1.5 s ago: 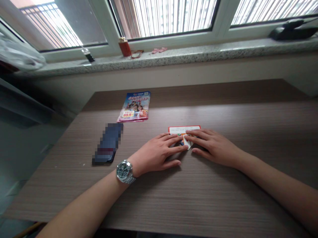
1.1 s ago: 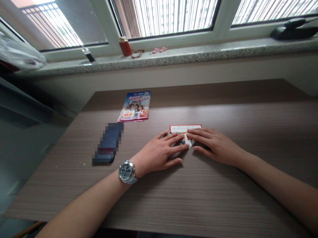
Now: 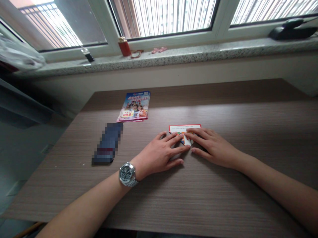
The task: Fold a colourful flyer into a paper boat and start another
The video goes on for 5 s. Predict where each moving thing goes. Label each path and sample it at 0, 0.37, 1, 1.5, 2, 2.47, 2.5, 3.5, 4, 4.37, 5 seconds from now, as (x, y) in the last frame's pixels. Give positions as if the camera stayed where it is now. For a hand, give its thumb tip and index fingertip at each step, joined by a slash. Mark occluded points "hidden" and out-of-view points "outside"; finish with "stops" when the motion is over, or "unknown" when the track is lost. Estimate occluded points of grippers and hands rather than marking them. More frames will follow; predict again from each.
left hand: (184, 162)/(189, 148) (184, 162)/(190, 148) (183, 164)/(192, 148) (184, 166)/(190, 146) (181, 158)/(189, 145) (181, 153)/(188, 145) (182, 154)/(189, 145) (181, 156)/(189, 144) (178, 152)/(186, 144) (169, 142)/(176, 136) (168, 139)/(173, 132)
right hand: (193, 149)/(185, 136) (192, 149)/(185, 135) (193, 148)/(185, 135) (192, 148)/(185, 135) (193, 148)/(185, 135) (192, 149)/(185, 135) (192, 149)/(185, 135) (195, 150)/(186, 142) (199, 157)/(187, 149) stops

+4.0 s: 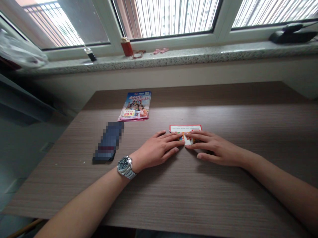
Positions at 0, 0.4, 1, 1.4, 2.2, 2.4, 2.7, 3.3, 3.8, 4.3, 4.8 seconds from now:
left hand: (178, 151)/(186, 144) (170, 141)/(176, 135) (168, 139)/(174, 132) (181, 156)/(188, 144) (185, 158)/(189, 144) (187, 162)/(191, 144) (187, 161)/(191, 145) (187, 163)/(191, 145) (186, 156)/(191, 145) (179, 139)/(179, 127) (178, 140)/(177, 129)
right hand: (199, 157)/(187, 148) (198, 155)/(187, 148) (198, 156)/(187, 148) (198, 157)/(188, 148) (196, 142)/(194, 141) (195, 141)/(195, 142) (199, 132)/(200, 133) (202, 129)/(202, 130) (196, 135)/(193, 126) (194, 139)/(191, 127) (193, 140)/(190, 128)

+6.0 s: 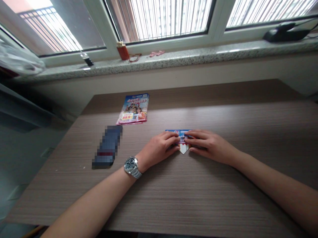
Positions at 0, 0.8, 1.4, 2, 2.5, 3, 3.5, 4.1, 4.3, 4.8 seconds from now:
left hand: (179, 148)/(181, 142) (178, 153)/(186, 144) (178, 154)/(187, 145) (178, 155)/(187, 145) (180, 157)/(188, 146) (179, 154)/(184, 144) (178, 151)/(182, 140) (181, 153)/(185, 140) (181, 153)/(185, 141) (179, 149)/(184, 140)
right hand: (192, 149)/(185, 143) (195, 153)/(184, 143) (196, 157)/(185, 146) (193, 155)/(184, 140) (192, 155)/(183, 140) (193, 150)/(184, 139) (192, 149)/(185, 144) (190, 139)/(189, 139) (189, 139)/(189, 140) (190, 145)/(190, 143)

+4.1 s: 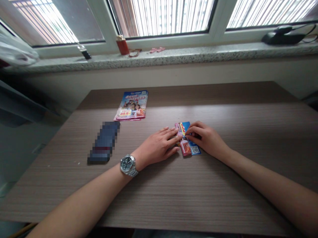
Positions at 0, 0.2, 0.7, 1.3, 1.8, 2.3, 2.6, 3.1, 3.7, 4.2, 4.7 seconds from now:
right hand: (188, 136)/(187, 136) (187, 137)/(187, 137) (188, 142)/(188, 140) (190, 155)/(186, 143) (191, 139)/(190, 138) (187, 137)/(187, 139) (187, 136)/(188, 138) (184, 126)/(185, 128) (183, 122)/(184, 124) (191, 138)/(185, 133) (192, 142)/(185, 136)

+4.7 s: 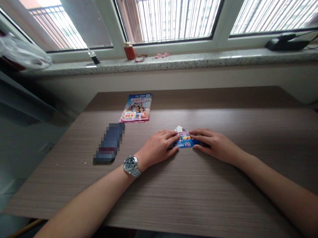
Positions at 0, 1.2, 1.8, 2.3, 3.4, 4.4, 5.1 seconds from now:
folded colourful flyer: (183, 138) (186, 143) (185, 139) (187, 141) (186, 145) (187, 148) (187, 149)
left hand: (178, 148)/(181, 137) (181, 153)/(187, 141) (181, 153)/(187, 142) (177, 144)/(183, 140) (177, 142)/(180, 136) (182, 150)/(184, 145) (183, 153)/(182, 148)
right hand: (195, 146)/(189, 139) (197, 150)/(187, 141) (197, 147)/(187, 145) (200, 145)/(194, 143) (193, 147)/(190, 138) (194, 151)/(188, 145) (193, 149)/(190, 145)

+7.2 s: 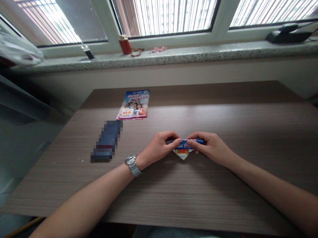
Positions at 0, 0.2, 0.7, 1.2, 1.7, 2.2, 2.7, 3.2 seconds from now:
right hand: (188, 143)/(186, 144) (187, 142)/(186, 144) (188, 142)/(186, 144) (188, 142)/(186, 145) (187, 145)/(187, 147) (193, 142)/(193, 145) (201, 141)/(191, 139) (188, 146)/(187, 147)

